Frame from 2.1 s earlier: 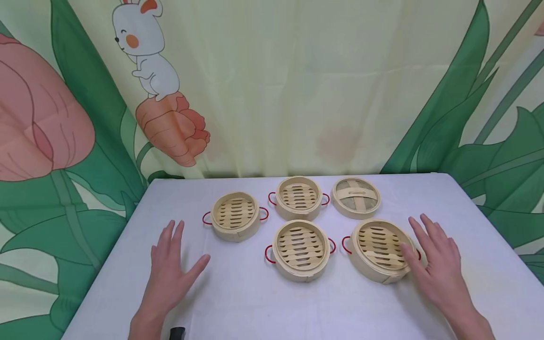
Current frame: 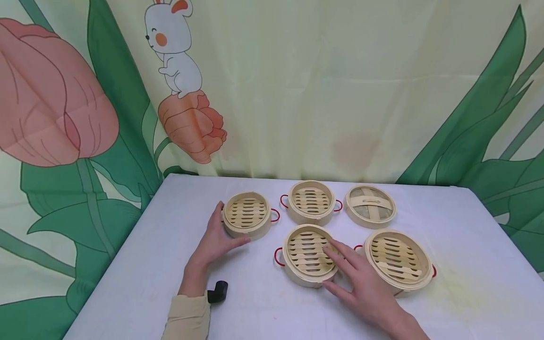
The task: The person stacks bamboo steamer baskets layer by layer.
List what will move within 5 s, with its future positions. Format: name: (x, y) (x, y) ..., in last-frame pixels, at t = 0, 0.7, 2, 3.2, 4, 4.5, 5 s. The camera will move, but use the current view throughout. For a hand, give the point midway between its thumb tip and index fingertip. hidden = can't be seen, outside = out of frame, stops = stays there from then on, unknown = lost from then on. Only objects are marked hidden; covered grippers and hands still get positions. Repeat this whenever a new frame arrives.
bamboo steamer basket with red handles: (310, 254) (310, 253) (267, 197) (241, 205) stops
left hand: (237, 220) (238, 219) (241, 221) (242, 220) (241, 219) (236, 217) (232, 208)
right hand: (327, 268) (324, 280) (281, 220) (253, 220) (252, 220) (263, 210) (317, 195)

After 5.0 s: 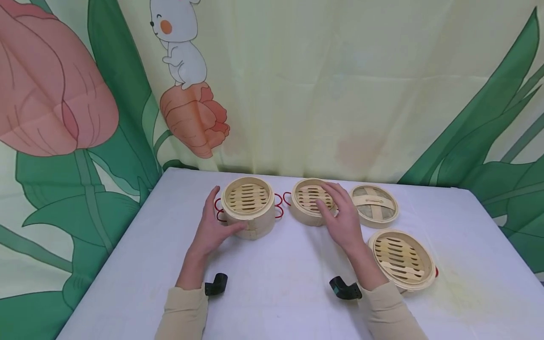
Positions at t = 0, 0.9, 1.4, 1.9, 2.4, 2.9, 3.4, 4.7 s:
bamboo steamer basket with red handles: (313, 201) (314, 201) (314, 197) (297, 170) (274, 167) (261, 171) (250, 179) (246, 187)
right hand: (322, 193) (324, 217) (323, 211) (307, 189) (284, 185) (271, 190) (260, 196) (250, 205)

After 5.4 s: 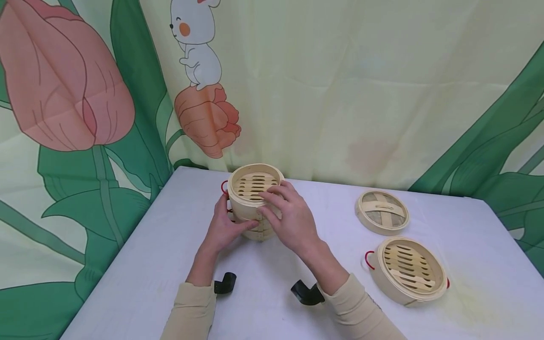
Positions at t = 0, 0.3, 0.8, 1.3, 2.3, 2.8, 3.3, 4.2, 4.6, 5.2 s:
bamboo steamer basket with red handles: (409, 269) (409, 269) (409, 269) (409, 269) (409, 269) (409, 269) (409, 269) (408, 271) (407, 263) (384, 228)
left hand: (247, 205) (242, 200) (236, 193) (240, 191) stops
right hand: (261, 203) (274, 193) (311, 190) (358, 211) (414, 253) (427, 269) (426, 290) (423, 295) (422, 288) (399, 255)

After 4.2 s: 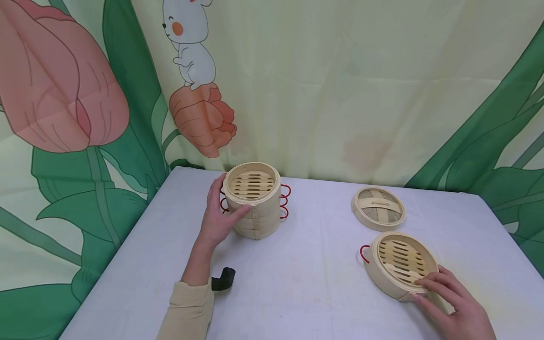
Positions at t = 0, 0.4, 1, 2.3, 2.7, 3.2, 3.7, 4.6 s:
bamboo steamer basket with red handles: (403, 266) (402, 258) (378, 223) (340, 184) (331, 177) (312, 168) (287, 164) (251, 167)
right hand: (419, 290) (417, 283) (394, 251) (354, 206) (344, 198) (324, 187) (297, 182) (258, 183)

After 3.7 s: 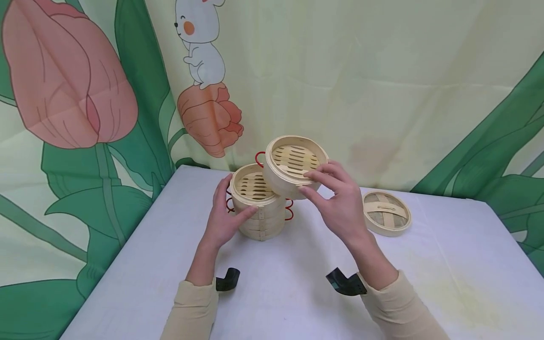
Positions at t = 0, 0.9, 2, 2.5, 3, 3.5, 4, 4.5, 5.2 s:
bamboo steamer basket with red handles: (296, 165) (259, 168) stops
left hand: (247, 190) (246, 190) (246, 188) (238, 186) (233, 176) (238, 169) (242, 167) (248, 166) (251, 169)
right hand: (305, 184) (266, 184) (268, 182) (298, 177) (338, 174) (365, 177) (383, 180) (392, 184) (395, 194)

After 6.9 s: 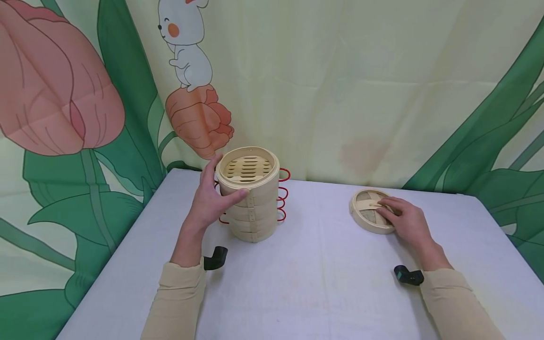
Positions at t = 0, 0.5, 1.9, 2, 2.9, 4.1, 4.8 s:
woven bamboo steamer lid: (376, 210) (376, 211) (371, 197) (370, 195) (356, 178) (282, 152) (250, 155)
right hand: (383, 207) (383, 207) (383, 195) (382, 192) (366, 176) (292, 145) (256, 147)

